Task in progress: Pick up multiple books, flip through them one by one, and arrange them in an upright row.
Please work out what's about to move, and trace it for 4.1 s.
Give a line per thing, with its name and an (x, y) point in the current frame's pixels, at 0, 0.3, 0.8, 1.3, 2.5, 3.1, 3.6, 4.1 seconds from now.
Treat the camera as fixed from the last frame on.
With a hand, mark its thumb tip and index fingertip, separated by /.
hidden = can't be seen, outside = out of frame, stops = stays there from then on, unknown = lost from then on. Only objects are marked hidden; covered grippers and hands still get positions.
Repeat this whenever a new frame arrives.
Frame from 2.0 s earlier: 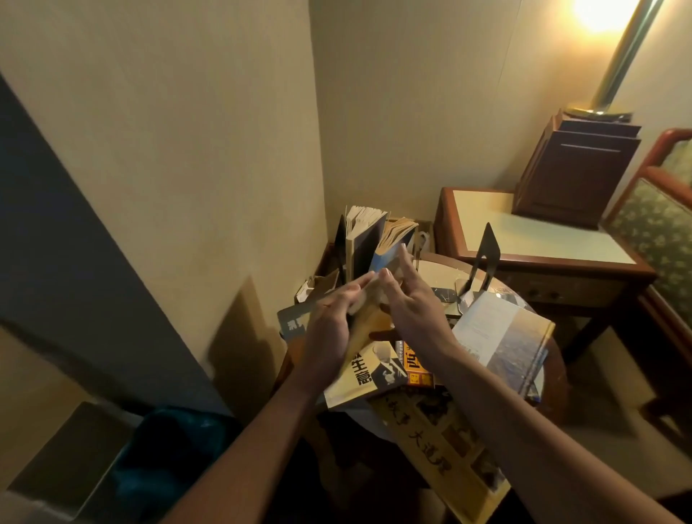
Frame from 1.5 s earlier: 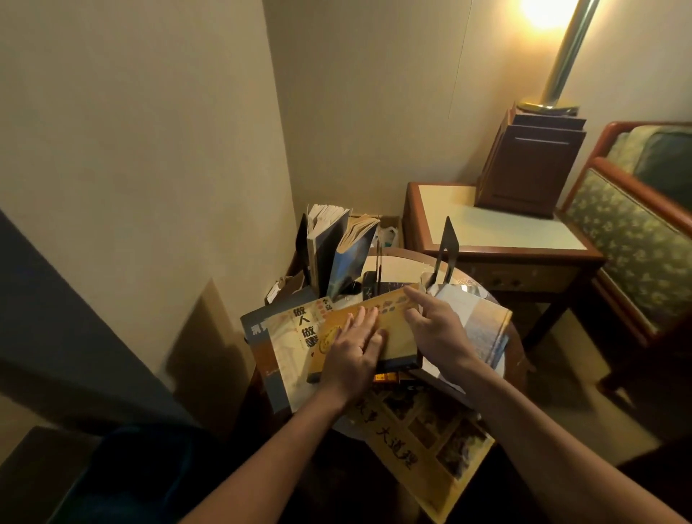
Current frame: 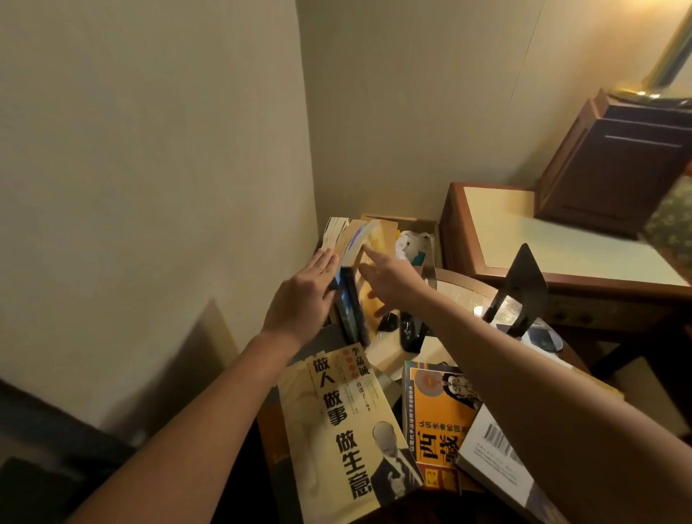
small yellow paperback: (370, 283) (366, 280) (362, 279) (362, 280) (384, 288) (442, 305) stops
white and brown paperback: (519, 454) (519, 454) (519, 454) (519, 454) (519, 454) (519, 454) (554, 445) (553, 439)
left hand: (332, 292)/(335, 255) (329, 287)/(342, 253) (327, 278)/(341, 252) (337, 290)/(346, 252) (373, 312)/(358, 264) (413, 408)/(391, 347) (480, 483)/(455, 412) (520, 470)/(494, 408)
right hand: (361, 268)/(359, 241) (362, 282)/(360, 230) (349, 297)/(352, 243) (346, 299)/(363, 240) (366, 320)/(393, 248) (451, 410)/(481, 329) (529, 471)/(547, 398) (539, 455)/(547, 403)

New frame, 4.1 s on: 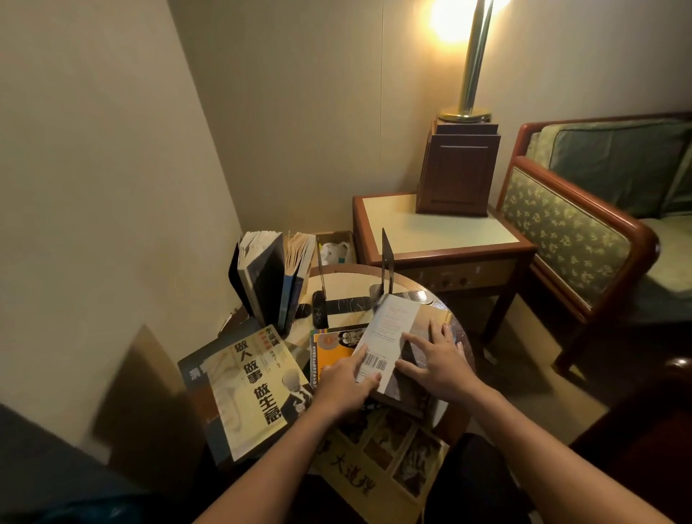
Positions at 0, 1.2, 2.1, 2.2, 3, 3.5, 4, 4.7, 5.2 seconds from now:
white and brown paperback: (402, 348) (412, 360) (383, 324) (378, 323) (296, 276) (289, 286) (280, 278) (269, 280) (270, 281)
left hand: (380, 371)/(365, 340) (396, 360)/(388, 325) (309, 301)/(310, 263) (306, 302)/(303, 261) (272, 297)/(257, 257) (250, 285)/(253, 256) (252, 292)/(247, 251) (250, 288)/(243, 256) (244, 284)/(244, 254)
right hand: (394, 360)/(401, 329) (433, 331)/(430, 324) (395, 283)/(383, 266) (387, 279)/(375, 262) (303, 236)/(292, 217) (278, 256)/(274, 234) (267, 292)/(271, 241) (272, 287)/(250, 247) (274, 286)/(253, 248)

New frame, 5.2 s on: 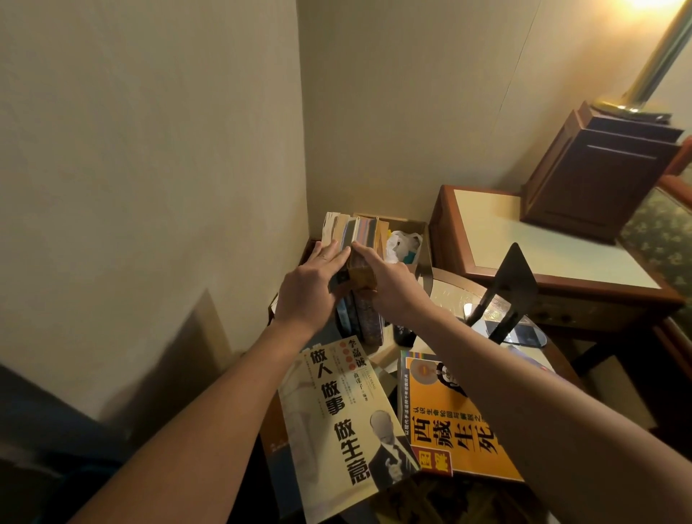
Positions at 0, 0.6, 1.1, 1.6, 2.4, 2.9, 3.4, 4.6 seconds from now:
cream book with man's portrait: (344, 425) (344, 425) (337, 416) (345, 420) (443, 438) (491, 397) (512, 408) (571, 427)
left hand: (336, 282)/(344, 245) (348, 321)/(330, 274) (339, 418)/(302, 374) (359, 431)/(322, 380) (416, 412)/(401, 352) (457, 379)/(477, 315) (503, 364)/(511, 337) (574, 430)/(538, 376)
right hand: (371, 292)/(356, 239) (387, 332)/(400, 258) (367, 432)/(375, 361) (374, 443)/(367, 388) (494, 475)/(482, 380) (517, 389)/(588, 309) (533, 353)/(561, 301) (606, 403)/(601, 346)

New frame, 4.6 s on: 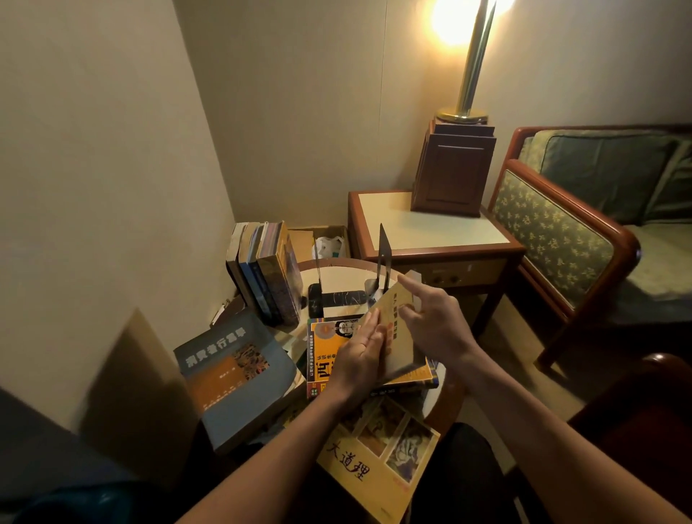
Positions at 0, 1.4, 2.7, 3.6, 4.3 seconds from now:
cream book with man's portrait: (398, 327) (280, 265) stops
left hand: (386, 322)/(377, 301) (270, 283)/(259, 244) (267, 286)/(262, 243) (242, 381)/(218, 359) (229, 385)/(203, 365)
right hand: (403, 302)/(399, 269) (285, 243)/(283, 228) (288, 286)/(285, 236) (291, 362)/(290, 324) (262, 388)/(266, 349)

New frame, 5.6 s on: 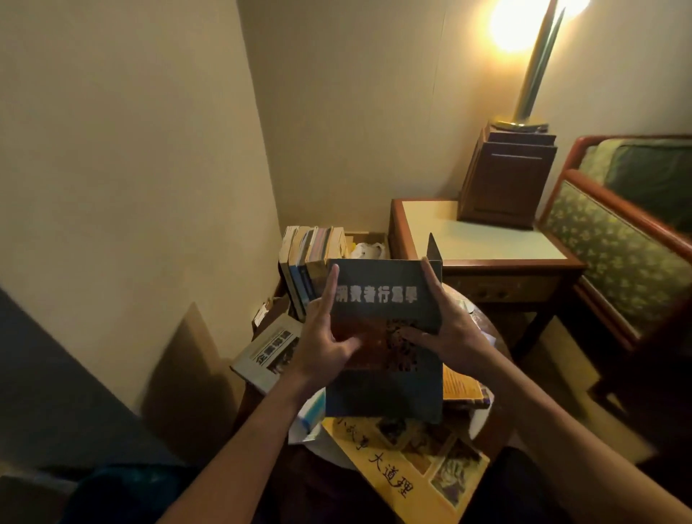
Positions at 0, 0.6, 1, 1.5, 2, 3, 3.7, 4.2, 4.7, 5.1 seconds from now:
thick gray-blue book with orange band: (384, 337) (417, 313) (419, 312) (443, 313) (451, 321) (389, 187) (353, 252) (355, 265) (354, 268) (349, 266)
left hand: (365, 333)/(332, 265) (400, 312)/(379, 276) (386, 281)/(391, 264) (436, 317)/(445, 308) (452, 322)/(432, 305) (329, 284)/(329, 255) (326, 256)/(327, 240) (337, 274)/(325, 242) (343, 279)/(330, 241) (338, 281)/(321, 244)
right hand: (406, 333)/(426, 260) (431, 304)/(449, 248) (433, 265)/(450, 232) (443, 272)/(454, 244) (464, 279)/(457, 255) (412, 166)/(409, 133) (345, 221)/(343, 192) (342, 228)/(350, 207) (345, 227)/(345, 217) (336, 233)/(339, 219)

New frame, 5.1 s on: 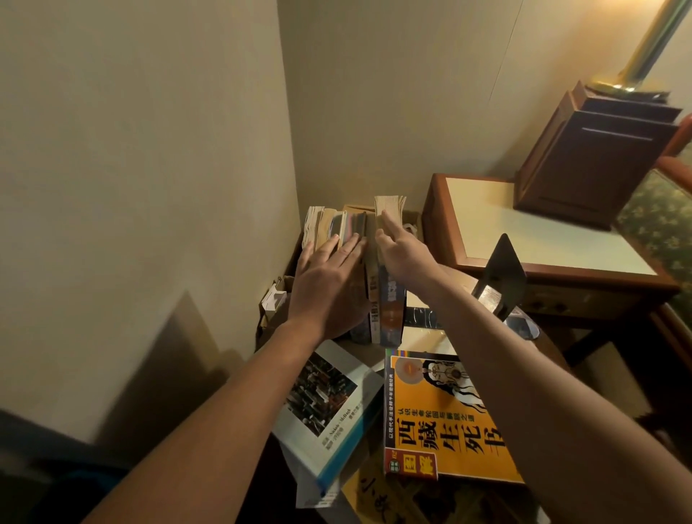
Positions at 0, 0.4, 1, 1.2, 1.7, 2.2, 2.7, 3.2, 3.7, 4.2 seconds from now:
orange book with black spine: (454, 419) (454, 419) (448, 401) (446, 401) (448, 396) (443, 387) (366, 370) (332, 395) (361, 400) (431, 378)
left hand: (376, 293)/(357, 238) (374, 311)/(360, 254) (423, 454)/(396, 398) (433, 448)/(403, 395) (437, 422)/(428, 378) (419, 398)/(424, 362) (346, 344)/(366, 311) (318, 353)/(302, 298) (355, 372)/(383, 360) (438, 434)/(417, 397)
right hand: (381, 227)/(385, 205) (412, 273)/(416, 240) (487, 430)/(487, 388) (490, 433)/(491, 387) (496, 435)/(500, 387) (493, 433)/(494, 387) (407, 426)/(405, 361) (330, 366)/(330, 311) (387, 358)/(368, 311) (492, 389)/(477, 329)

